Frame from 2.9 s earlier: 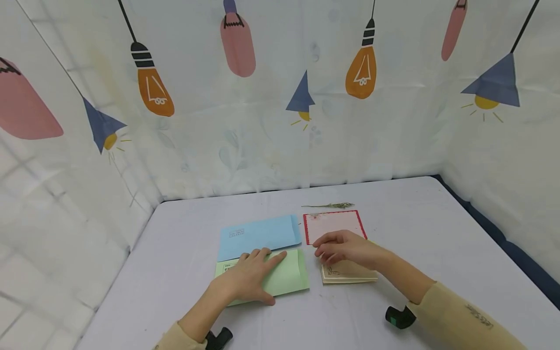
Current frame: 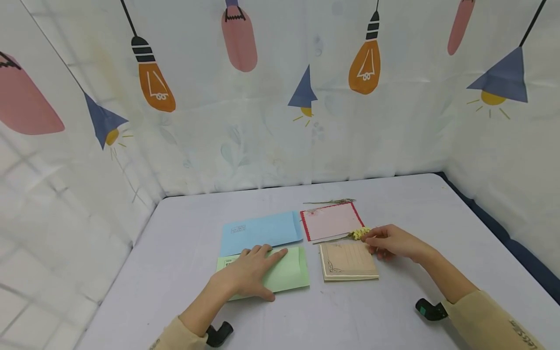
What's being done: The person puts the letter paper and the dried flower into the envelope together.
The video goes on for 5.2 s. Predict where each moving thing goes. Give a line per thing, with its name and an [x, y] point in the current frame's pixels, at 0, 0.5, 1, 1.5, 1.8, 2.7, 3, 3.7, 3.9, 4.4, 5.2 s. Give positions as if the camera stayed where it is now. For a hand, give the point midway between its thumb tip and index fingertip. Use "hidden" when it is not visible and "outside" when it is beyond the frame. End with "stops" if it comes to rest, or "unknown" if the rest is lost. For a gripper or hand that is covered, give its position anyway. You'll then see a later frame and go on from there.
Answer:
beige lined letter paper: [348, 262] [349, 262] [349, 264] [349, 266] [347, 265] [344, 259] [342, 253] [334, 256] [333, 258] [330, 262] [326, 264]
right hand: [357, 245] [359, 256] [359, 258] [358, 254] [357, 250] [356, 242] [356, 239] [347, 243] [345, 244] [341, 247] [339, 248]

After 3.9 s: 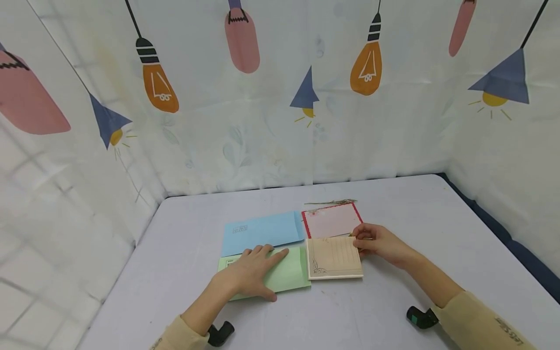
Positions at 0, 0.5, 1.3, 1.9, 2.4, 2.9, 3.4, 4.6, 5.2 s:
beige lined letter paper: [334, 258] [332, 262] [330, 263] [326, 262] [327, 264] [328, 264] [330, 264] [317, 265] [314, 265]
right hand: [346, 245] [343, 247] [340, 248] [340, 250] [340, 253] [340, 252] [340, 251] [319, 251] [313, 249]

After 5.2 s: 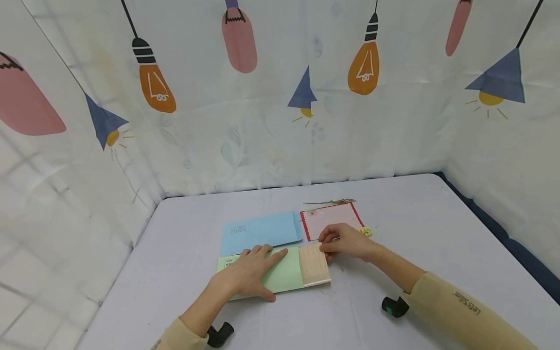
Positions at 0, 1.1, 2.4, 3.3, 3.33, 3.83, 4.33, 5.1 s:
right hand: [312, 249] [303, 253] [294, 255] [291, 259] [290, 259] [291, 265] [299, 264] [315, 253]

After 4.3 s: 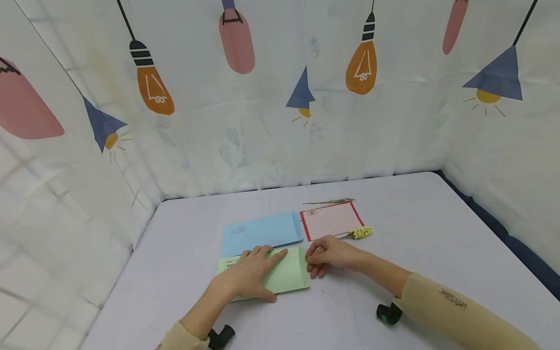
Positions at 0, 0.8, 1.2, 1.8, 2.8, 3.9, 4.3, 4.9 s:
right hand: [299, 264] [315, 253] [323, 248] [330, 238] [352, 222] [359, 232] stops

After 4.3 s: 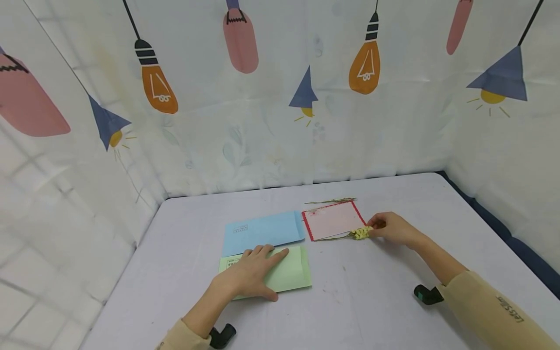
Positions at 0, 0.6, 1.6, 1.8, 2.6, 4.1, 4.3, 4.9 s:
yellow dried flower: [356, 234] [355, 234] [355, 231] [353, 233] [347, 240] [342, 249] [339, 251] [328, 255]
right hand: [361, 233] [361, 233] [363, 232] [361, 233] [355, 241] [351, 249] [347, 250] [334, 254]

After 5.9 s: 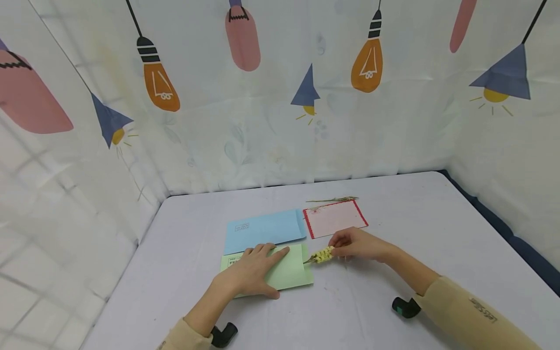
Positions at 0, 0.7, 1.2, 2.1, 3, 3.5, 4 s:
yellow dried flower: [318, 257] [313, 259] [311, 260] [308, 263] hidden hidden hidden
right hand: [324, 255] [318, 257] [316, 258] [306, 262] [304, 267] [306, 265] [305, 262]

